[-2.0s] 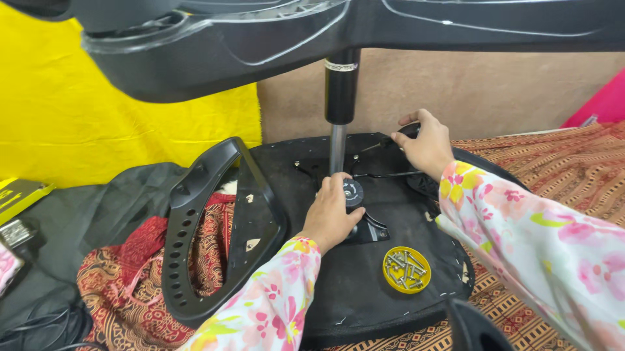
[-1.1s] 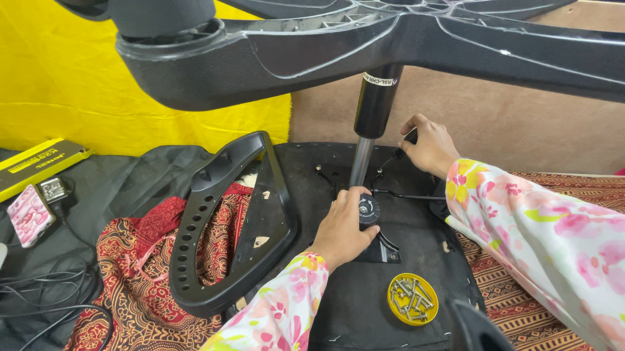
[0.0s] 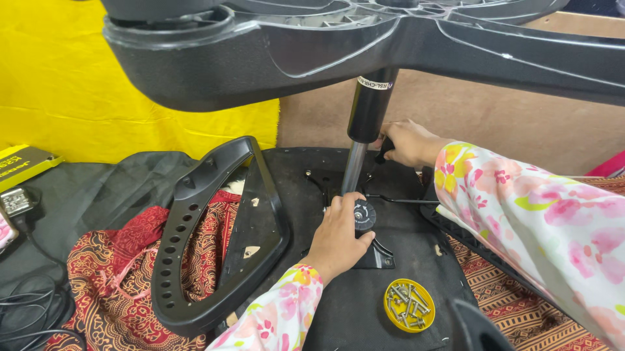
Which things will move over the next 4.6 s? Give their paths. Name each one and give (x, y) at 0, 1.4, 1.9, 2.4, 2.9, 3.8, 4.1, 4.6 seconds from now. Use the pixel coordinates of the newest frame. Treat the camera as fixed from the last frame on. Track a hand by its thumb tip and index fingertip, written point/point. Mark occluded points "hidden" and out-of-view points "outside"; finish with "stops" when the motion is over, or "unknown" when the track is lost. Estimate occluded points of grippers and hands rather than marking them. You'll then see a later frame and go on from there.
black-handled screwdriver: (384, 152) (414, 166) (390, 155) (370, 157) (390, 146) (434, 264) (422, 254) (348, 211)
silver screw: (369, 177) (376, 165) (376, 165) hidden hidden hidden hidden hidden
left hand: (373, 236)/(361, 198) (372, 237)/(361, 201) (365, 233)/(352, 196) (361, 233)/(350, 196) (367, 232)/(355, 197) (374, 244)/(366, 203) (374, 247)/(356, 201) (207, 101)/(236, 81)
right hand: (388, 158)/(381, 143) (405, 169)/(408, 178) (380, 173)/(389, 173) (365, 171)/(372, 167) (381, 168)/(388, 163) (413, 289)/(431, 289) (400, 274)/(424, 282) (363, 227)/(357, 201)

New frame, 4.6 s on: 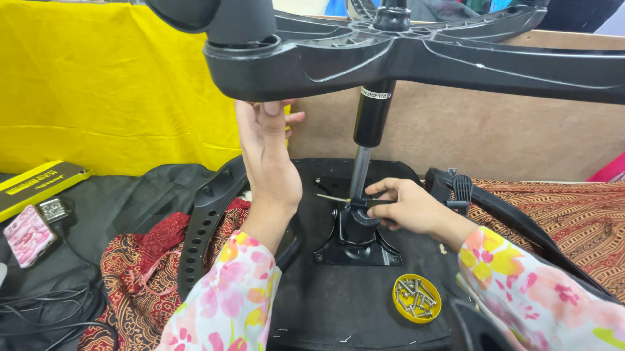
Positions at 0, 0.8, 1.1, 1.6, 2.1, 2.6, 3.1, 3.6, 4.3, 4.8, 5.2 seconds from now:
black-handled screwdriver: (359, 202) (334, 199) (312, 201) (317, 185) (325, 157) stops
black five-star chair base with casters: (389, 54) (378, 55) (330, 57) (358, 51) (394, 54) stops
left hand: (271, 104)/(280, 93) (286, 90)/(278, 75) (204, 105)/(215, 94) (218, 93)/(234, 84) (316, 178)/(284, 154) (303, 220)/(287, 187) stops
right hand: (372, 214)/(367, 194) (340, 201)/(343, 193) (318, 205)/(321, 197) (325, 185)/(324, 174) (326, 147)/(322, 142) (328, 140)/(323, 140) (328, 140)/(323, 141) (319, 143)/(333, 139) stops

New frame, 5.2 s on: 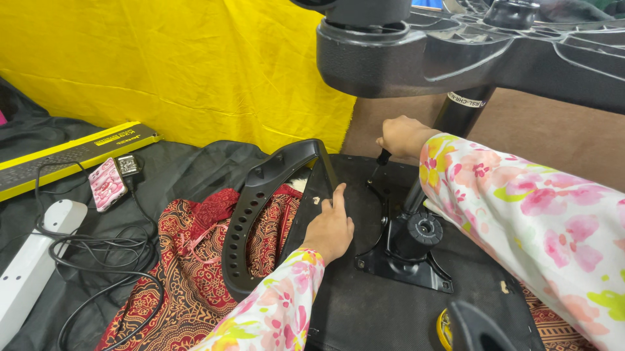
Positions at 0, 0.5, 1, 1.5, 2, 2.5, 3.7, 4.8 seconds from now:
right hand: (380, 146)/(389, 141) (377, 138)/(389, 137) (377, 139)/(386, 137) (373, 134)/(390, 129) (375, 144)/(384, 132) (376, 149)/(382, 132) (381, 148)/(381, 136) (382, 145)/(379, 136)

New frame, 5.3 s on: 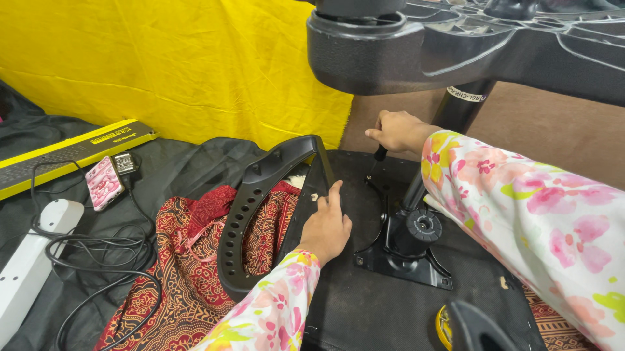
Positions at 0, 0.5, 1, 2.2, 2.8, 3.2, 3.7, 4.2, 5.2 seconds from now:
right hand: (371, 133)/(384, 130) (374, 141)/(382, 131) (372, 146)/(378, 127) (374, 148)/(378, 131) (377, 147)/(379, 131) (381, 149)/(372, 137) (377, 144)/(376, 137) (379, 141)/(379, 135) (370, 136)/(376, 129)

